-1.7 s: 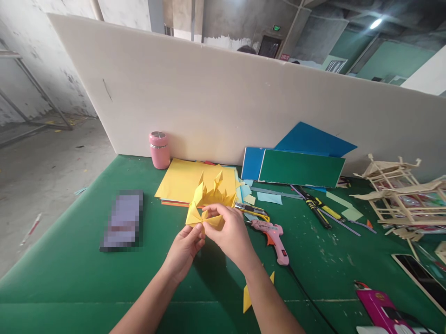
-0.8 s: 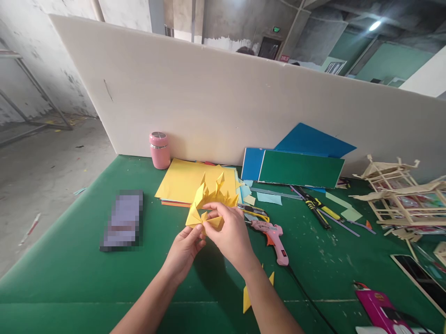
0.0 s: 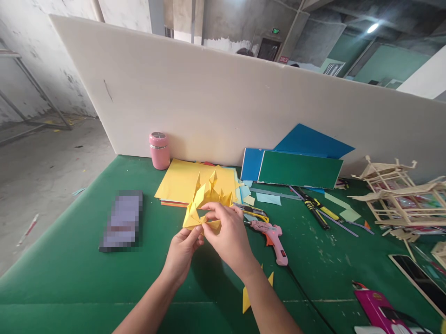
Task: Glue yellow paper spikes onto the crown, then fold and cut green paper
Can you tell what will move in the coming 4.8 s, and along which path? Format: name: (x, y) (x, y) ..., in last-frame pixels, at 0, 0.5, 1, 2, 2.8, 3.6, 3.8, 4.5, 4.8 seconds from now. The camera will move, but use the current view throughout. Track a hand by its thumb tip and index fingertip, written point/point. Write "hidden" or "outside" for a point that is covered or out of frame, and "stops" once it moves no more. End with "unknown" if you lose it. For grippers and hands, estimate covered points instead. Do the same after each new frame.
pink hot glue gun: (271, 236) (271, 236) (271, 236) (269, 232) (283, 234) (267, 248) (267, 248) (268, 246) (269, 245)
large yellow paper spike: (246, 299) (246, 299) (246, 299) (246, 299) (248, 275) (223, 232) stops
left hand: (203, 225)/(203, 232) (204, 225)/(204, 231) (199, 219)/(197, 221) (193, 225)/(182, 226) (235, 276)/(241, 277) (227, 237)/(225, 242) (227, 237)/(224, 245) (228, 237)/(222, 248) (229, 237)/(223, 251)
right hand: (207, 223)/(201, 210) (209, 225)/(201, 208) (219, 225)/(217, 202) (271, 244)/(272, 245) (269, 247)/(272, 249) (256, 256)/(247, 246) (257, 254)/(245, 244) (257, 251)/(248, 241) (258, 250)/(249, 243)

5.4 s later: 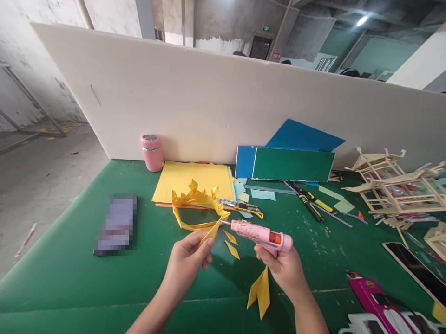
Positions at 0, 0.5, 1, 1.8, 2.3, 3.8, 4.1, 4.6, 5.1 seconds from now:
pink hot glue gun: (263, 238) (267, 235) (265, 222) (262, 230) stops
large yellow paper spike: (212, 232) (213, 232) (211, 231) (206, 231) (200, 230) (213, 211) (217, 204) (207, 212) (205, 212)
left hand: (219, 237)/(215, 250) (219, 237)/(218, 247) (213, 235)/(202, 239) (201, 233)/(193, 230) (197, 244)/(185, 233) (199, 225)/(197, 216) stops
right hand: (252, 243)/(253, 250) (257, 243)/(254, 246) (263, 226)/(265, 231) (256, 224)/(252, 226) (206, 232)/(198, 236) (218, 199)/(219, 200) (224, 194)/(225, 196) (211, 202)/(213, 205) (209, 205)/(211, 207)

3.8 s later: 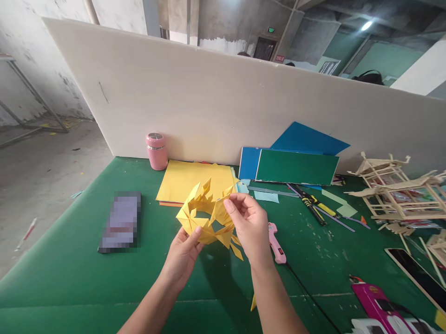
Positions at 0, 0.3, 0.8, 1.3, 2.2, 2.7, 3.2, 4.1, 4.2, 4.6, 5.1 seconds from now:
yellow paper crown: (207, 213) (206, 214) (204, 215) (203, 215) (200, 215) stops
large yellow paper spike: (218, 211) (222, 204) (211, 212) stops
right hand: (225, 200)/(225, 201) (230, 195)/(231, 196) (217, 202)/(219, 205) (215, 205)/(217, 207) (203, 224)/(207, 207) (205, 223)/(205, 205) (204, 222)/(205, 205) (203, 222)/(201, 208) (205, 221)/(198, 213) (204, 220)/(199, 216) (206, 217)/(199, 210)

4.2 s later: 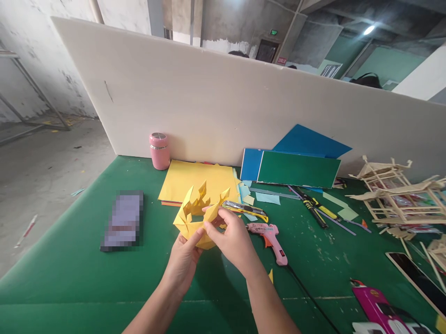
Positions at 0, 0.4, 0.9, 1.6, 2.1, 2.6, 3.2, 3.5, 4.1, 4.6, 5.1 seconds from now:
yellow paper crown: (202, 216) (202, 216) (202, 215) (205, 206) (210, 225) (210, 224) (210, 224) (210, 224) (210, 224) (212, 207) (220, 199)
pink hot glue gun: (269, 236) (269, 236) (269, 236) (268, 233) (271, 233) (281, 228) (287, 233) (285, 237) (286, 234) (290, 233) (274, 234)
small yellow paper spike: (238, 252) (238, 252) (238, 252) (238, 252) (238, 252) (235, 249) (230, 244) (229, 244) hidden hidden hidden
left hand: (206, 226)/(202, 215) (206, 226)/(203, 215) (206, 229)/(200, 218) (194, 220)/(182, 222) (228, 258)/(224, 236) (230, 272)/(248, 259) (242, 253)/(245, 257) (238, 246)/(234, 247) (227, 271)/(228, 277) (212, 240)/(222, 245) (208, 223)/(213, 228)
right hand: (207, 221)/(201, 213) (207, 220)/(202, 216) (209, 217)/(202, 210) (274, 236)/(275, 233) (277, 244)/(272, 237) (276, 239)/(280, 232) (273, 239)/(272, 244) (267, 244)/(270, 252) (269, 239)/(270, 251) (274, 238)/(274, 249) (260, 240)/(263, 254)

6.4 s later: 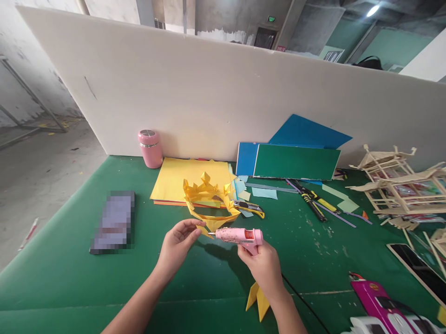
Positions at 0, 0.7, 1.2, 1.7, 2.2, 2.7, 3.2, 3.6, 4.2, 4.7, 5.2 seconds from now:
pink hot glue gun: (242, 238) (243, 237) (244, 238) (265, 227) (253, 229) (249, 231) (247, 232) (252, 229) (268, 229) (271, 233) (271, 233)
small yellow paper spike: (204, 231) (203, 229) (202, 229) (202, 229) (213, 234) (215, 239) (214, 241) (213, 239) (208, 238) (213, 247) (210, 229)
left hand: (203, 228)/(202, 224) (201, 226)/(198, 223) (200, 225)/(197, 222) (199, 225)/(194, 222) (210, 230)/(206, 226) (212, 234)/(210, 230) (212, 235)/(212, 231) (212, 235)/(211, 230) (207, 232)/(199, 226) (214, 239)/(204, 232) (194, 219)/(192, 222)
right hand: (242, 241)/(243, 251) (243, 241)/(245, 252) (246, 243)/(248, 253) (259, 232)/(263, 232) (252, 234)/(254, 246) (247, 235)/(252, 247) (246, 237)/(250, 243) (250, 235)/(254, 240) (267, 229)/(273, 241) (212, 237)/(209, 239) (213, 222)/(209, 227)

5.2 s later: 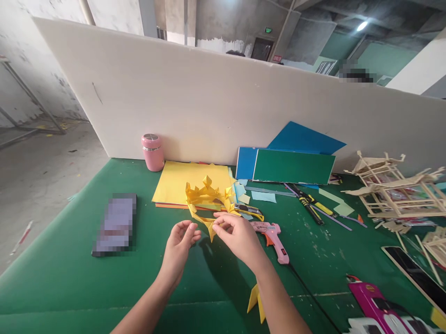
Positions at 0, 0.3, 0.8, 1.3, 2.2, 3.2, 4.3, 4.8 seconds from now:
small yellow paper spike: (212, 231) (217, 226) (214, 208) (208, 216) (206, 221) stops
left hand: (196, 222)/(194, 224) (200, 227)/(192, 221) (208, 227)/(203, 226) stops
right hand: (215, 225)/(211, 230) (217, 217)/(215, 220) (219, 202)/(218, 208) (212, 213)/(212, 221) (209, 217)/(209, 226) (209, 218)/(209, 225) (207, 215)/(206, 226) (205, 217)/(204, 227)

